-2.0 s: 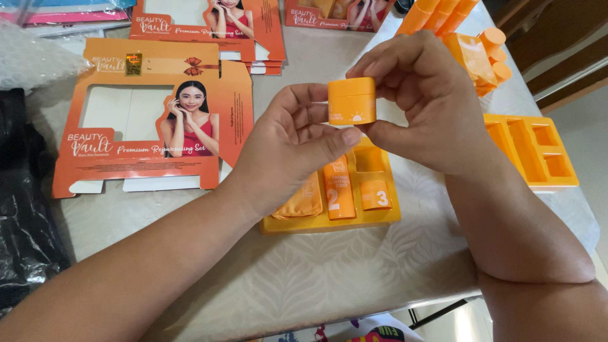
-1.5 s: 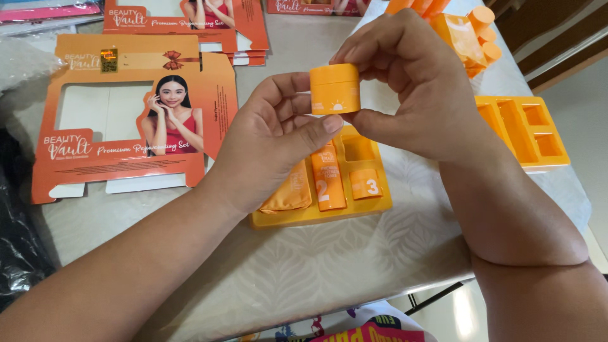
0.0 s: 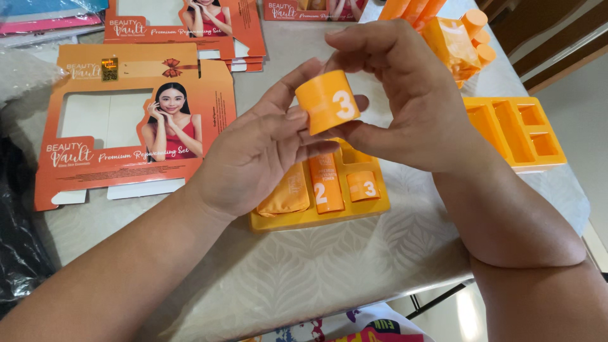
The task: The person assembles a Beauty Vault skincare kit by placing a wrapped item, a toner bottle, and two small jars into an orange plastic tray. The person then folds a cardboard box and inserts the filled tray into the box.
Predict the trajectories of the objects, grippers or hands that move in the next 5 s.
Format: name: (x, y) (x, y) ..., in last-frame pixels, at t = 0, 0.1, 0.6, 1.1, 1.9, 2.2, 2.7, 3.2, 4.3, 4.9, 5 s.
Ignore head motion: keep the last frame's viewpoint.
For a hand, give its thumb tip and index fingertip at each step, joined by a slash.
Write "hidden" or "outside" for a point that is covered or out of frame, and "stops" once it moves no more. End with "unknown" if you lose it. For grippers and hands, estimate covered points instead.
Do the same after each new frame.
small orange jar marked 3: (328, 102) (324, 101) (337, 112) (359, 138) (355, 140) (352, 140) (352, 142) (429, 137) stops
orange plastic tray with skincare products: (319, 183) (319, 183) (319, 183) (319, 183) (319, 183) (319, 183) (319, 183) (319, 183) (328, 180) (325, 178) (328, 173)
left hand: (295, 113)/(323, 66) (292, 97)/(317, 61) (324, 122)/(314, 80) (319, 176)/(318, 104) (314, 210)/(320, 117) (313, 209)/(320, 118) (314, 211)/(321, 117) (314, 206)/(320, 107) (284, 206)/(284, 114) (250, 151)/(227, 77) (223, 141)/(195, 69)
right hand: (338, 128)/(343, 39) (339, 125)/(342, 52) (350, 140)/(341, 93) (373, 154)/(364, 122) (368, 156)/(354, 126) (367, 157)/(351, 128) (364, 161)/(347, 130) (373, 172)/(353, 104) (342, 215)/(310, 128) (330, 222)/(287, 126) (331, 213)/(298, 116)

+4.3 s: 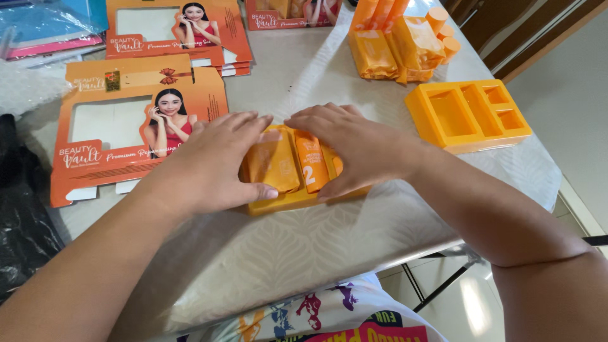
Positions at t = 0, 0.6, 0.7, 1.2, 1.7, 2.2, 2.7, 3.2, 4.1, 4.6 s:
orange plastic tray with skincare products: (306, 166) (304, 166) (308, 161) (357, 116) (376, 123) stops
orange Beauty Vault cardboard box: (141, 126) (141, 126) (141, 126) (140, 123) (143, 127) (141, 126) (141, 28) outside outside outside
left hand: (271, 198)/(265, 112) (235, 148)/(210, 82) (210, 140)/(181, 77) (150, 134)/(96, 98) (128, 139)/(73, 115) (127, 125)/(93, 107) (89, 59)/outside outside outside outside
right hand: (325, 202)/(289, 122) (315, 209)/(268, 122) (315, 201)/(278, 112) (333, 137)/(365, 56) (280, 158)/(280, 96) (227, 182)/(231, 109) (297, 133)/(307, 18) (367, 7)/outside outside outside

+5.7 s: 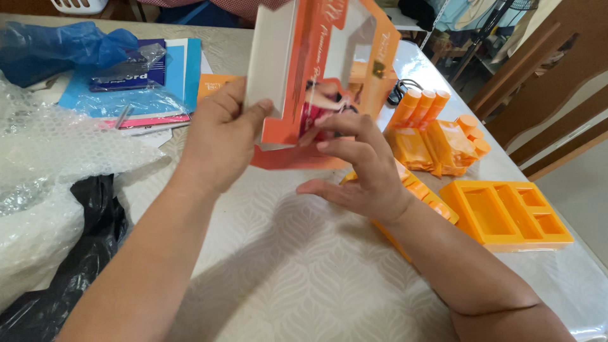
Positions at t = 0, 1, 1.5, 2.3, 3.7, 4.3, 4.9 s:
orange Beauty Vault cardboard box: (321, 81) (320, 137) (332, 144) (328, 123) (304, 144) (307, 138) (312, 124)
left hand: (270, 101)/(280, 89) (257, 127)/(275, 94) (255, 115)/(263, 69) (261, 109)/(246, 60) (248, 90)/(241, 84) (259, 96)/(248, 75) (262, 99)/(234, 52)
right hand: (303, 188)/(328, 144) (395, 148)/(406, 115) (397, 134)/(401, 94) (385, 147)/(411, 60) (374, 127)/(374, 118) (362, 143)/(348, 95) (364, 120)/(362, 70)

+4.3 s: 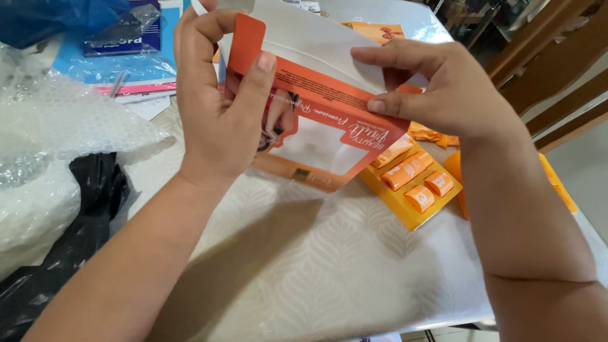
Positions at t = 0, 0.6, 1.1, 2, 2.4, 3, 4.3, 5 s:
orange Beauty Vault cardboard box: (315, 106) (321, 91) (308, 128) (294, 160) (292, 163) (285, 171) (289, 170) (291, 162)
left hand: (265, 56)/(252, 32) (268, 61)/(236, 4) (252, 105)/(219, 30) (252, 134)/(229, 96) (253, 132)/(219, 101) (253, 141)/(204, 109) (277, 155)/(261, 152) (284, 168)/(298, 139)
right hand: (375, 113)/(360, 59) (378, 88)/(378, 30) (368, 125)/(354, 93) (335, 180)/(322, 154) (354, 175)/(343, 128) (346, 190)/(331, 155) (341, 185)/(330, 165) (365, 169)/(353, 140)

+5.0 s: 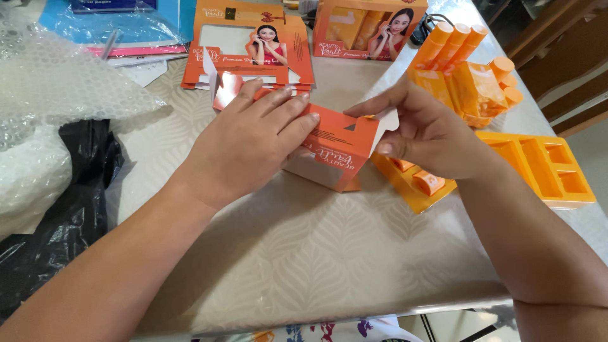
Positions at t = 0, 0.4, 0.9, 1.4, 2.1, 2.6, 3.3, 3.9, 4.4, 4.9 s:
orange Beauty Vault cardboard box: (302, 136) (297, 132) (291, 132) (291, 131) (288, 129) (308, 139) (310, 152) (314, 154) (316, 155) (304, 77)
left hand: (293, 142)/(310, 112) (300, 144)/(305, 112) (297, 140)/(324, 126) (305, 153)/(320, 129) (305, 145)/(317, 109) (247, 154)/(231, 71) (227, 140)/(245, 125) (271, 140)/(260, 136) (271, 156)/(264, 147) (211, 88)/(182, 44)
right hand: (383, 147)/(372, 114) (376, 129)/(374, 125) (356, 132)/(341, 102) (350, 119)/(348, 109) (336, 174)/(337, 118) (368, 146)/(353, 100) (290, 184)/(253, 148) (296, 191)/(298, 156) (299, 196)/(285, 138) (338, 115)/(344, 39)

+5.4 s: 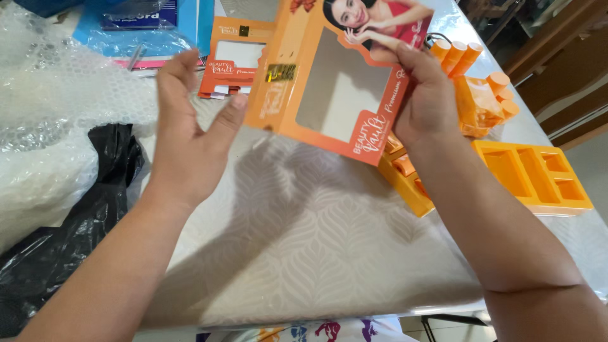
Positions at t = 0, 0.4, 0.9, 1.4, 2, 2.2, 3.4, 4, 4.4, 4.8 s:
orange Beauty Vault cardboard box: (342, 71) (334, 80) (303, 94) (319, 124) (328, 131) (329, 131) (361, 158) (339, 148) (310, 162) (309, 136)
left hand: (244, 103)/(196, 59) (297, 128)/(276, 118) (240, 91)/(230, 58) (267, 112)/(257, 77) (287, 127)/(279, 89) (291, 134)/(285, 94) (306, 127)/(300, 72) (278, 121)/(277, 86) (263, 130)/(258, 116) (243, 112)/(249, 126)
right hand: (405, 46)/(388, 41) (394, 66)/(382, 54) (447, 80)/(444, 44) (376, 125)/(386, 70) (355, 116)/(390, 66) (352, 111)/(390, 62) (406, 132)/(361, 129) (421, 115)/(396, 102) (367, 103)/(363, 80) (399, 193)/(383, 106)

